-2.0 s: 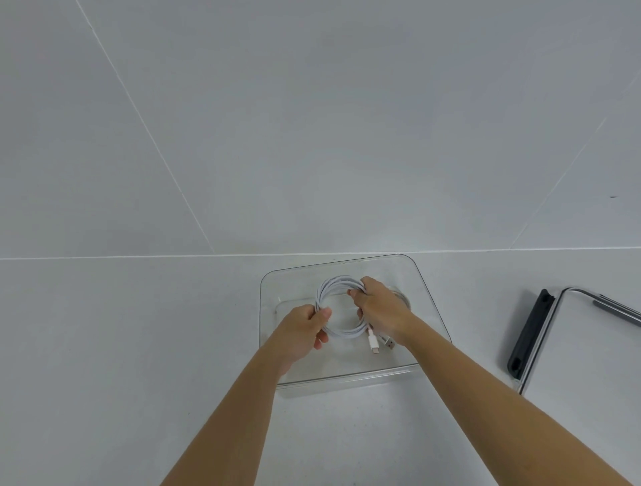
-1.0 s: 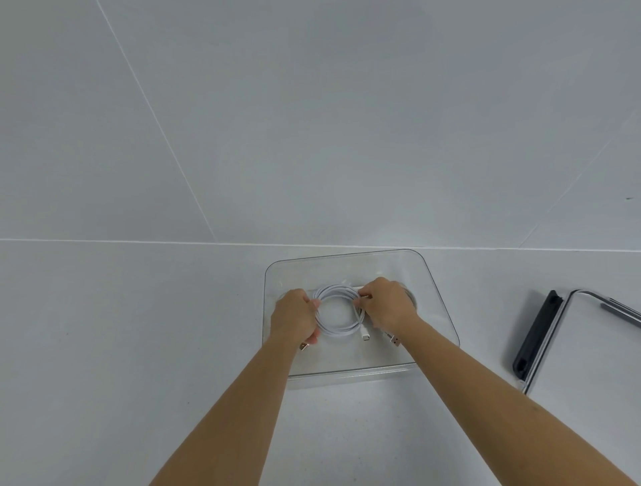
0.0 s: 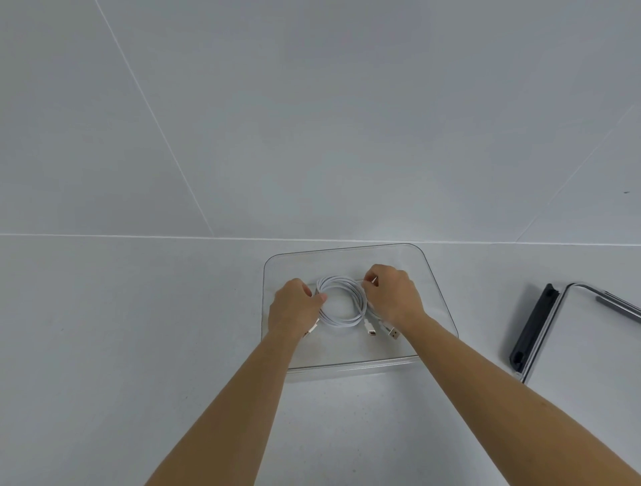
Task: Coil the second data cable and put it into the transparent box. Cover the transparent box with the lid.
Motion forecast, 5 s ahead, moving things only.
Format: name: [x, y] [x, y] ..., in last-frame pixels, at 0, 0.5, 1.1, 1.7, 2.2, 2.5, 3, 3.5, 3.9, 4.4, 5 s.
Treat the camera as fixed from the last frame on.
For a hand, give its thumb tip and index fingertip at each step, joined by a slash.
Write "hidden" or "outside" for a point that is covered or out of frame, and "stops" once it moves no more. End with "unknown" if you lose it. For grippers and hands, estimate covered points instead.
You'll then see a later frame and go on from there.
transparent lid with black latches: [602, 362] [602, 362] [602, 362] [602, 362] [602, 362] [602, 362] [598, 379] [593, 396] [598, 391] [610, 368] [626, 333]
left hand: [324, 293]/[312, 297] [319, 300]/[317, 306] [319, 279]/[311, 288] [397, 271]/[380, 260] outside/[597, 296] [601, 391]/[556, 326] [531, 351]/[499, 324] [515, 347]/[502, 350] [516, 351]/[512, 355] [517, 336]/[532, 349] [543, 349]/[520, 340]
right hand: [368, 280]/[365, 284] [370, 292]/[364, 292] [370, 273]/[368, 276] [485, 276]/[502, 234] outside outside outside outside outside outside outside

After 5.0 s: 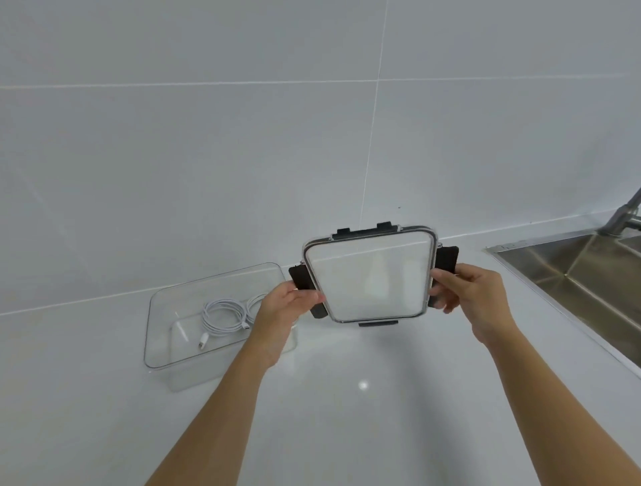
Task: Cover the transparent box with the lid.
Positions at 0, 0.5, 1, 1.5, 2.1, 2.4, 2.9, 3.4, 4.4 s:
transparent lid with black latches: [373, 278] [342, 295] [286, 325] [236, 307] [215, 292] [201, 286] [212, 302] [220, 308] [229, 308]
left hand: [318, 292]/[315, 295] [279, 317]/[277, 321] [209, 298]/[210, 295] [136, 290]/[149, 291] [111, 290]/[124, 293] [98, 293]/[111, 296] [121, 307]/[131, 312] [127, 310]/[126, 328] [152, 313]/[148, 329]
right hand: [432, 271]/[435, 284] [393, 252]/[392, 262] [300, 252]/[306, 266] [277, 254]/[275, 250] [331, 226]/[330, 222] [286, 274]/[279, 290] [292, 278]/[290, 281] [290, 281]/[292, 288] [291, 285]/[299, 292]

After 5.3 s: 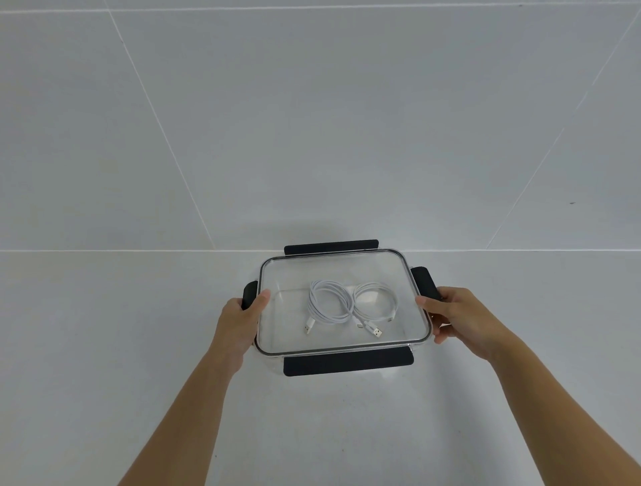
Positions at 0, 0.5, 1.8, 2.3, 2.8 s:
left hand: [268, 289]/[256, 310] [266, 288]/[248, 295] [265, 291]/[249, 275] [347, 348]/[350, 298] [342, 363]/[356, 319]
right hand: [415, 300]/[417, 311] [413, 303]/[418, 312] [410, 286]/[411, 277] [345, 274]/[339, 243] [334, 266]/[343, 249]

